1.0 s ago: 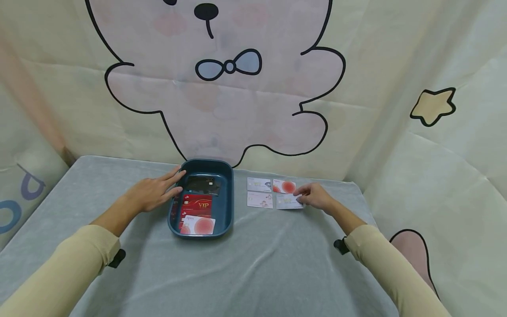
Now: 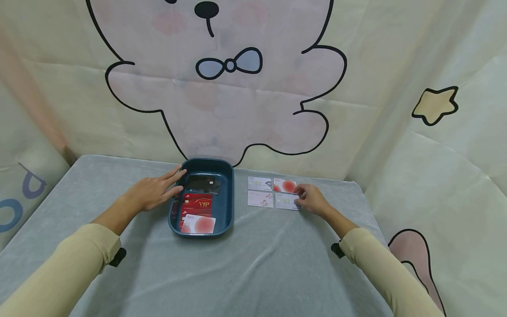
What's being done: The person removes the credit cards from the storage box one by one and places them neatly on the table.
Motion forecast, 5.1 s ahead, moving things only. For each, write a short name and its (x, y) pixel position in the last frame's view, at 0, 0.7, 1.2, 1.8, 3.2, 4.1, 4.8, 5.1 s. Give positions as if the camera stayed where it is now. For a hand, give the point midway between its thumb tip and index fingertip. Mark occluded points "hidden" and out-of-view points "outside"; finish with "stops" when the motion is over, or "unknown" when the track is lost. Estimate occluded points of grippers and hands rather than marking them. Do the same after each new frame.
right hand: (298, 198) (265, 176) (222, 181) (205, 198) (194, 208) (196, 203) (198, 202) (202, 198)

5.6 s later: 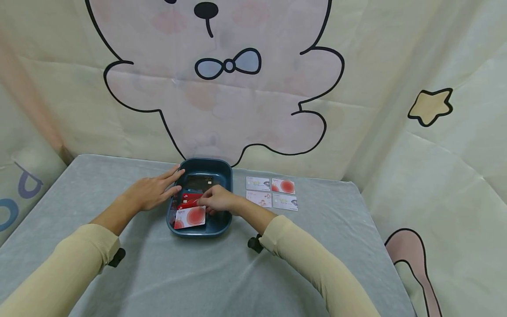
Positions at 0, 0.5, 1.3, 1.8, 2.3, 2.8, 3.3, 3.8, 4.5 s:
red VIP card: (192, 200) (191, 199) (215, 189) (230, 184) (251, 189) (258, 202) (259, 214) stops
right hand: (200, 204) (200, 198) (222, 184) (241, 179) (262, 186) (270, 201) (271, 213) (271, 217) (268, 217)

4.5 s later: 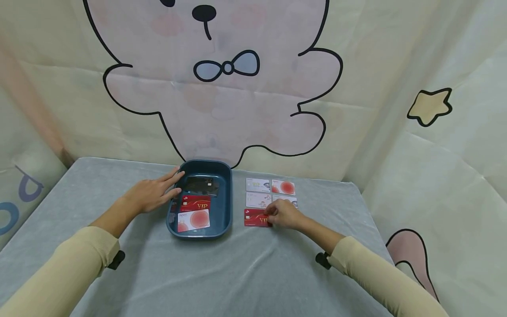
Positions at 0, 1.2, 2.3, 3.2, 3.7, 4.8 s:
right hand: (268, 218) (218, 195) (201, 201) (199, 200) (200, 203) (200, 209)

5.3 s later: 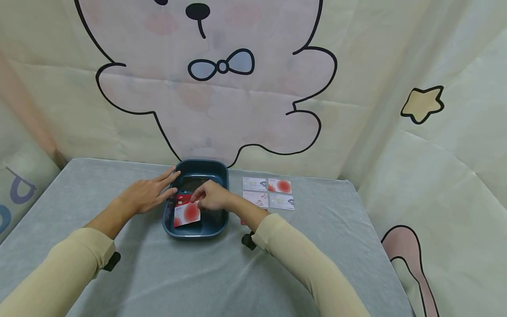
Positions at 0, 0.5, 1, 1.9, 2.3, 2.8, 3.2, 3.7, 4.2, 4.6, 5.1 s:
white card with red circle: (187, 214) (206, 204) (238, 196) (278, 213) (283, 216) stops
right hand: (196, 206) (216, 195) (249, 189) (291, 208) (295, 213) (295, 214) (295, 215) (291, 204) (251, 178) (221, 175) (205, 185)

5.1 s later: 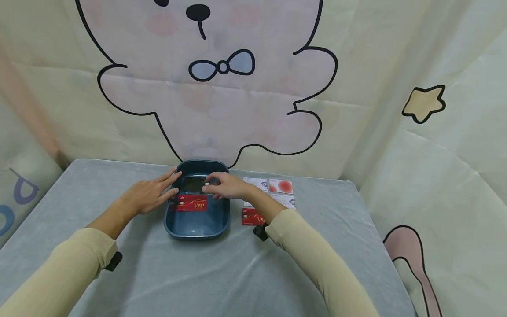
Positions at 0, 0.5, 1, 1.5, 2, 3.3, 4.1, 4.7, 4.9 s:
right hand: (206, 185) (201, 189) (200, 192) (197, 192) (203, 189) (202, 188) (202, 194) (205, 193) (210, 191)

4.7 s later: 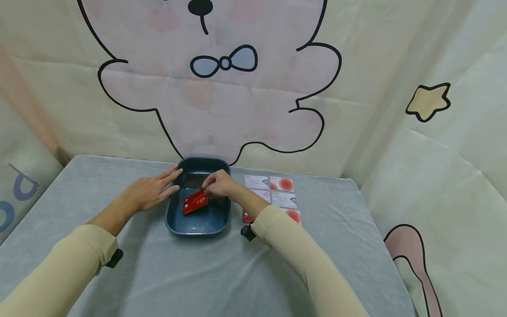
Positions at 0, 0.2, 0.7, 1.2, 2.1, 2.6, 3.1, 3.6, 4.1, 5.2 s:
red VIP card: (196, 202) (201, 201) (216, 202) (245, 205) (256, 232) (257, 235) (253, 236) stops
right hand: (206, 191) (211, 189) (230, 190) (259, 196) (270, 225) (270, 230) (270, 224) (246, 187) (218, 169) (204, 170)

